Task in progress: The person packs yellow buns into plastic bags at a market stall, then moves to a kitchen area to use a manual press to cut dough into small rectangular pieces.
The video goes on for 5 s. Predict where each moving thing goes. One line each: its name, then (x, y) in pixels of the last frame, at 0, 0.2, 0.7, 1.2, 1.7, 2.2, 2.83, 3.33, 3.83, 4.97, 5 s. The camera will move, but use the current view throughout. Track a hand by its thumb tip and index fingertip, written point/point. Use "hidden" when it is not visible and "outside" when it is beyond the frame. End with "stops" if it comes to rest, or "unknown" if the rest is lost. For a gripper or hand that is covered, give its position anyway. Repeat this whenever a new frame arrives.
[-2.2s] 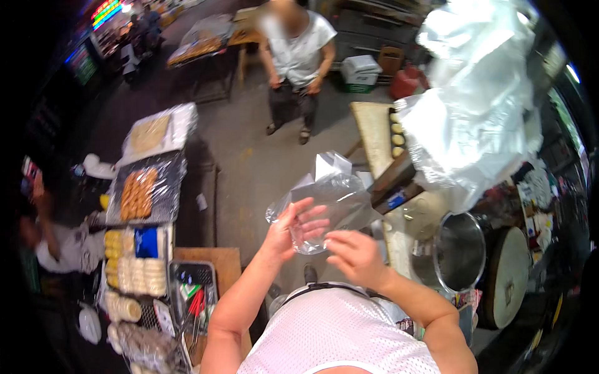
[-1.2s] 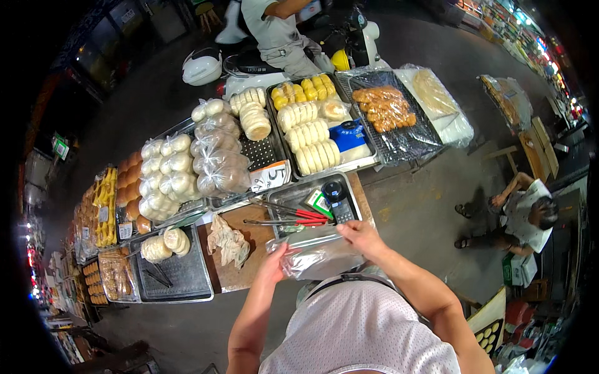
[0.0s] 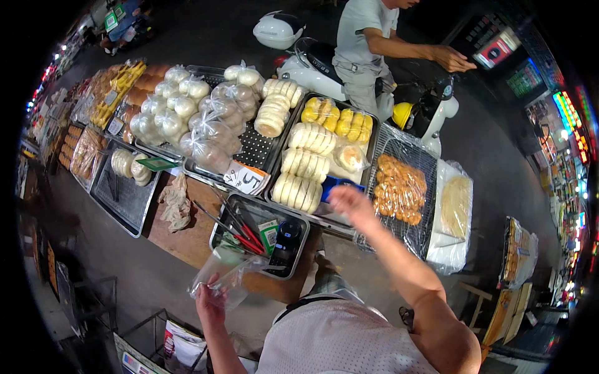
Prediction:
clear plastic bag: (225, 276) (232, 280) (245, 267) (253, 262) (250, 265) (254, 273) (263, 194) (276, 183) (278, 204) (248, 227) (245, 232)
plastic bag of yellow buns: (355, 125) (355, 125) (355, 128) (357, 120) (292, 167) (296, 172) (302, 169) (302, 172) (301, 169) stops
left hand: (200, 283)/(207, 277) (209, 284)/(215, 281) (232, 280)/(237, 274) (236, 268)/(241, 262) (235, 270)/(242, 267) (246, 272)/(252, 272) (292, 171)/(285, 163) (282, 164)/(280, 157) (271, 184)/(273, 188) (216, 227)/(223, 212) (211, 231)/(219, 215)
right hand: (333, 202)/(332, 193) (365, 145)/(371, 147) (360, 124)/(361, 130) (360, 119)/(368, 114) (307, 182)/(298, 170) (306, 155)/(306, 150) (303, 146)/(305, 147) (313, 158)/(309, 152) (343, 155)/(338, 151) (295, 192)/(280, 173) (287, 201)/(272, 181)

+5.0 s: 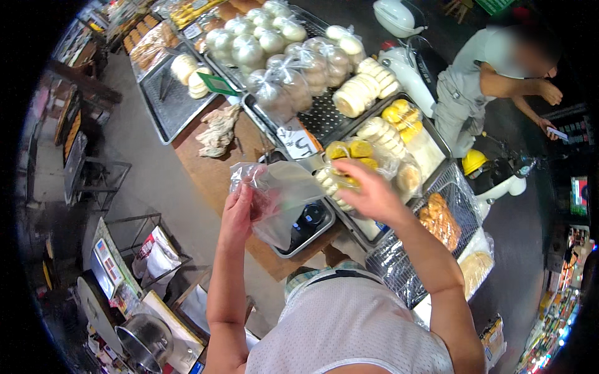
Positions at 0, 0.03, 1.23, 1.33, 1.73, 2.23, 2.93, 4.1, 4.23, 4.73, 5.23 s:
clear plastic bag: (276, 198) (271, 202) (205, 269) (203, 274) (199, 276) (184, 272) (195, 253) (262, 219) (272, 215) (337, 196) (347, 144)
left hand: (244, 182)/(259, 170) (237, 184)/(253, 171) (179, 277)/(197, 274) (179, 282)/(197, 279) (182, 289)/(189, 276) (159, 280)/(164, 263) (164, 255)/(179, 248) (249, 228)/(253, 227) (250, 223)/(254, 223) (289, 202)/(306, 217) (320, 157)/(301, 149)
right hand: (342, 190)/(337, 162) (329, 194)/(325, 165) (217, 242)/(228, 245) (210, 248)/(219, 251) (198, 248)/(205, 256) (203, 256)/(199, 255) (216, 240)/(223, 246) (266, 232)/(268, 229) (276, 222)/(278, 222) (377, 141)/(376, 148) (383, 149)/(394, 152)

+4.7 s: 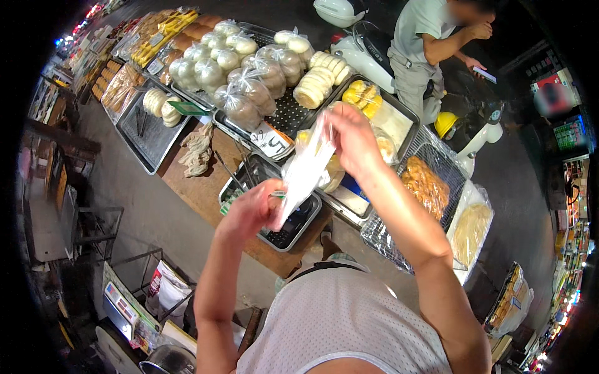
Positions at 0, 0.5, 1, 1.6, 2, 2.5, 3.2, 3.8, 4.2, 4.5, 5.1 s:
clear plastic bag: (305, 168) (307, 127) (321, 133) (322, 138) (324, 145) (325, 145) (321, 140) (299, 131) (279, 115) (273, 185) (280, 191)
pair of yellow buns: hidden hidden hidden hidden (329, 152) (332, 152) (327, 142) (295, 122) (277, 103) (272, 187) (273, 189)
left hand: (265, 185)/(284, 195) (287, 146)/(270, 145) (320, 158)/(316, 144) (313, 157)/(313, 150) (315, 162)/(314, 147) (320, 168)/(315, 149) (319, 159)/(317, 137) (299, 153)/(294, 130) (280, 137)/(275, 113) (255, 188)/(271, 191) (256, 201)/(257, 206)
right hand: (326, 112)/(328, 119) (338, 121)/(350, 121) (342, 148)/(341, 143) (330, 157)/(335, 143) (331, 162)/(339, 144) (336, 163)/(337, 143) (328, 150)/(331, 131) (291, 116)/(303, 96) (268, 97)/(284, 90) (270, 162)/(277, 173) (299, 167)/(295, 165)

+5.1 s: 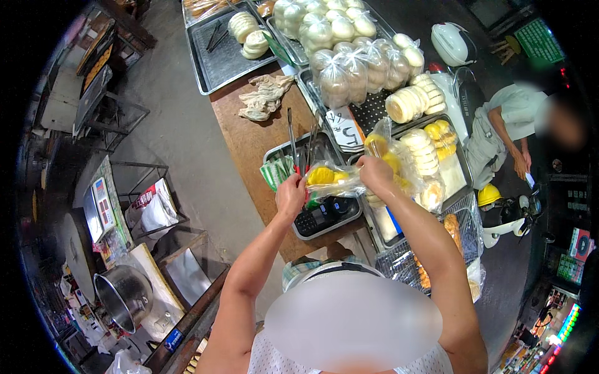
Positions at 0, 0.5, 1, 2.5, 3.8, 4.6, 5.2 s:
clear plastic bag: (332, 181) (330, 189) (329, 188) (324, 189) (319, 177) (323, 175) (329, 176)
red-handled metal tongs: (310, 151) (310, 151) (310, 151) (314, 139) (442, 189) (454, 187) (371, 200)
single yellow bun: hidden hidden hidden hidden (395, 161) (409, 155) (334, 174)
left hand: (304, 178)/(300, 182) (311, 187)/(299, 172) (299, 174)/(295, 174) (308, 189)/(309, 188) (291, 177)/(295, 179) (295, 176)/(300, 176) (296, 176)/(299, 167)
right hand: (363, 170)/(359, 165) (356, 163)/(352, 161) (362, 156)/(359, 151) (313, 128)/(319, 126) (420, 194)/(423, 190) (439, 202)/(443, 201) (365, 216)/(368, 214)

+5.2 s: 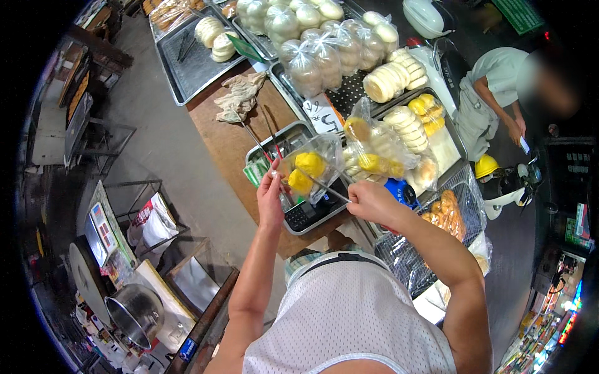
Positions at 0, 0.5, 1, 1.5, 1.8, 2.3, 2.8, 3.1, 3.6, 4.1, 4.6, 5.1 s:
clear plastic bag: (312, 168) (298, 174) (293, 175) (302, 174) (301, 175) (294, 180) (293, 184) (287, 194) (293, 191) (295, 191) (303, 190) (348, 183)
red-handled metal tongs: (339, 194) (323, 144) (288, 133) (302, 141) stops
pair of yellow buns: (305, 174) (292, 175) (290, 175) (290, 173) (290, 177) (285, 179) (282, 180) (284, 186) (286, 192) (286, 197) (293, 193) (332, 181)
single yellow bun: (315, 165) (315, 165) (312, 167) (312, 165) (313, 166) (304, 175) (313, 176) (311, 177) (309, 178) (312, 178) (314, 180) (351, 175)
left hand: (277, 173)/(280, 164) (271, 180)/(273, 168) (275, 184)/(280, 181) (276, 181)/(283, 179) (280, 184)/(286, 181) (290, 185)/(295, 180) (296, 191)/(299, 182) (294, 193)/(295, 189) (270, 189)/(270, 193) (271, 188)/(279, 185) (245, 176)/(253, 183) (325, 227)/(323, 207)
right hand: (352, 205)/(355, 202) (338, 156)/(342, 153) (308, 154)/(315, 140) (340, 157)/(340, 163) (334, 158)/(329, 162) (316, 164)/(312, 169) (297, 179)/(293, 161) (295, 176)/(285, 173) (310, 183)/(313, 187) (287, 183)/(282, 178) (313, 177)/(311, 184) (318, 192)/(305, 187)

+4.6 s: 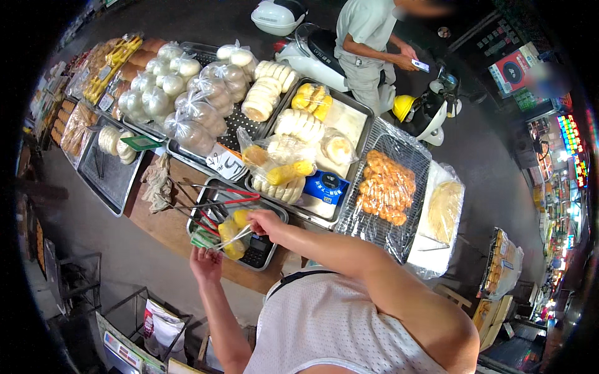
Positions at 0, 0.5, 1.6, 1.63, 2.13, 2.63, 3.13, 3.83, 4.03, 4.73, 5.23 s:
clear plastic bag: (235, 233) (240, 212) (220, 169) (230, 157) (347, 106) (348, 110) (353, 107) stops
plastic bag of yellow buns: (276, 163) (276, 163) (276, 163) (276, 163) (276, 163) (278, 166) (281, 161) (303, 144) (309, 145) (301, 146) (287, 168)
pair of yellow buns: (230, 239) (231, 216) (224, 178) (235, 168) (344, 111) (341, 114) (349, 109) stops
single yellow bun: (242, 219) (245, 202) (199, 148) (210, 132) (354, 100) (357, 101) (363, 98) stops
left hand: (193, 247)/(202, 249) (260, 253)/(251, 238) (198, 324)/(200, 318) (196, 317)/(198, 311) (223, 190)/(225, 188) (245, 145)/(239, 151) (244, 150)/(249, 151) (275, 137)/(274, 130) (281, 138)/(280, 130) (271, 145)/(278, 141) (268, 176)/(260, 177)
right hand: (243, 217)/(244, 224) (236, 229)/(227, 231) (286, 75)/(276, 82) (303, 65)/(292, 73) (352, 79)/(351, 81) (351, 118)/(353, 113) (308, 161)/(310, 160) (339, 124)/(339, 126) (346, 123)/(344, 125) (284, 147)/(274, 135) (299, 165)/(302, 161)

